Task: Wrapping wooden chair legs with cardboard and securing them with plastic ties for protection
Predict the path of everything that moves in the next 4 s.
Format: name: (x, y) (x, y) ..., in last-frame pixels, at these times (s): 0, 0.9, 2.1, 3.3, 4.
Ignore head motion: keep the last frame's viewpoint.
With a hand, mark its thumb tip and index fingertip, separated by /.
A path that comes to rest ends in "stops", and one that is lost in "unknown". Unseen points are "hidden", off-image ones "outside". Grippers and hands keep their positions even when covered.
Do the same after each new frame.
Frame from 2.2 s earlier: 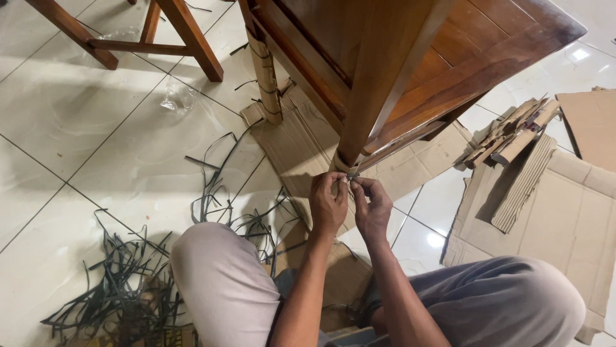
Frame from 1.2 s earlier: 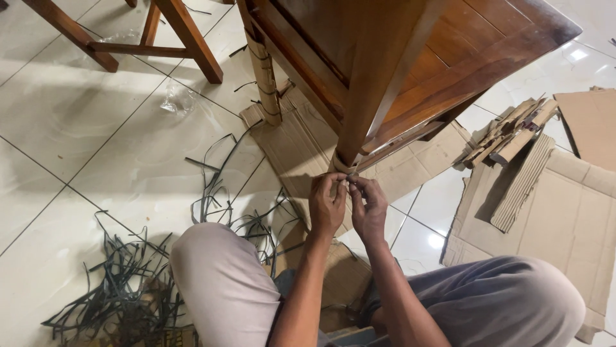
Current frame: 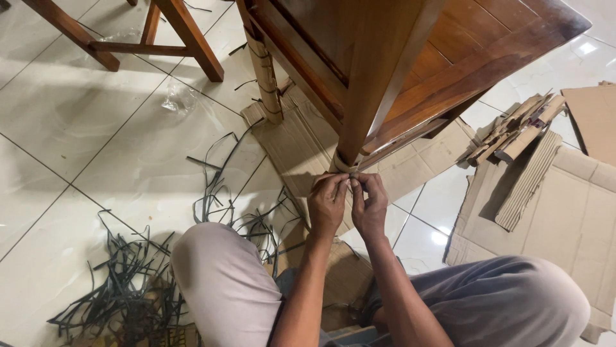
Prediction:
left hand: (347, 181)/(348, 177) (343, 180)/(345, 176) (334, 175)/(336, 176) (341, 176)/(342, 174) (343, 177)/(344, 176)

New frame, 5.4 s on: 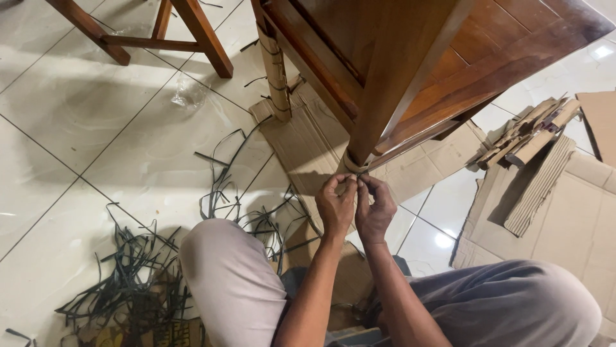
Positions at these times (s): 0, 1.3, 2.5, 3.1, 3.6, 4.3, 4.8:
right hand: (361, 181)/(362, 177) (358, 180)/(357, 178) (359, 183)/(359, 179) (359, 190)/(365, 187) (360, 194)/(369, 189) (357, 195)/(367, 192) (352, 207)/(352, 204)

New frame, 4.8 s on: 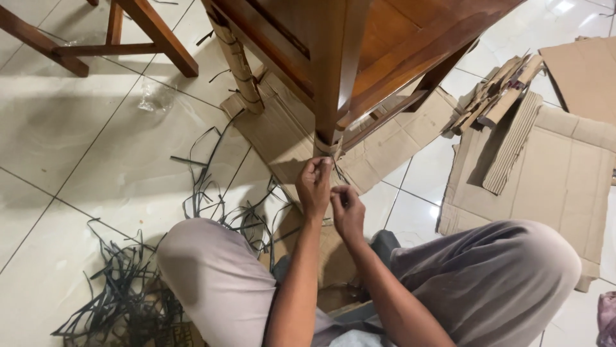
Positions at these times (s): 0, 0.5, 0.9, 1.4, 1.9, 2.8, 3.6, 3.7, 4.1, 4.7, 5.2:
left hand: (328, 160)/(331, 161) (335, 167)/(315, 136) (340, 156)/(321, 142) (344, 158)/(323, 134) (344, 168)/(330, 147) (345, 171)/(332, 150) (345, 165)/(326, 146) (342, 171)/(327, 147) (323, 140)/(329, 138) (327, 171)/(330, 135) (293, 176)/(292, 148)
right hand: (334, 195)/(333, 192) (337, 202)/(337, 202) (334, 205)/(333, 206) (326, 181)/(337, 157) (327, 176)/(337, 157) (320, 172)/(324, 167) (337, 216)/(346, 212) (337, 219)/(345, 215) (336, 217)/(342, 211) (331, 217)/(336, 212) (322, 218)/(325, 211)

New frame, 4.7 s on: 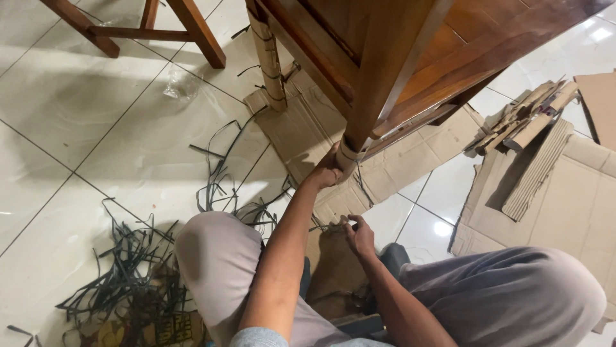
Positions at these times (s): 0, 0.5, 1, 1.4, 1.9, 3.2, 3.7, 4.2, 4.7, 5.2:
thin black plastic strip: hidden hidden hidden hidden hidden hidden (284, 217) (302, 210) (306, 224) (278, 207)
left hand: (342, 176)/(347, 140) (308, 180)/(309, 152) (277, 224)/(268, 205) (258, 232)/(256, 228) (243, 229)/(235, 225) (228, 238)/(226, 235) (253, 221)/(251, 215) (280, 226)/(277, 220) (266, 241)/(264, 237) (248, 237)/(246, 234)
right hand: (343, 223)/(348, 218) (334, 223)/(337, 216) (312, 232)/(316, 224) (308, 231)/(312, 223) (316, 227)/(316, 221) (301, 209)/(306, 196) (305, 217)/(295, 206) (338, 202)/(335, 196) (346, 201)/(348, 197) (330, 214)/(330, 209)

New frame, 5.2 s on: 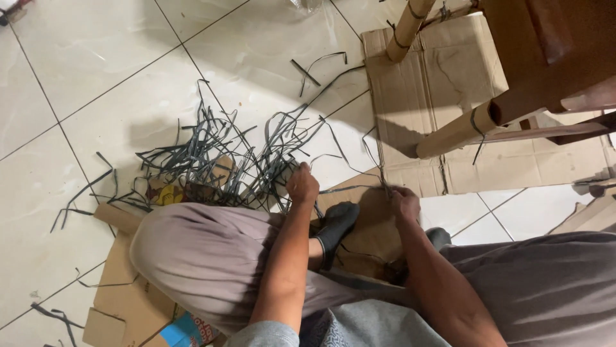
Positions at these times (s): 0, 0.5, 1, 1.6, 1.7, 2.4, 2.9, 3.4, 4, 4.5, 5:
thin black plastic strip: (346, 162) (351, 163) (339, 151) (349, 162) (350, 165) (335, 149) (327, 147) stops
long black plastic tie: hidden hidden hidden hidden hidden hidden (234, 128) (244, 129) (328, 129) (386, 166) (436, 196)
left hand: (308, 175)/(308, 171) (332, 172)/(332, 168) (343, 181)/(344, 176) (327, 152)/(328, 151) (331, 154)/(331, 154) (311, 168)/(310, 164) (260, 144)/(254, 139) (258, 140)/(249, 134) (361, 153)/(367, 135) (386, 183)/(395, 174) (418, 202)/(420, 203)
right hand: (392, 191)/(393, 188) (386, 185)/(389, 184) (371, 183)/(368, 167) (382, 172)/(379, 161) (389, 169)/(390, 162) (351, 182)/(353, 175) (330, 221)/(334, 193) (331, 220)/(336, 192) (341, 200)/(342, 194) (413, 165)/(406, 161) (499, 181)/(490, 175)

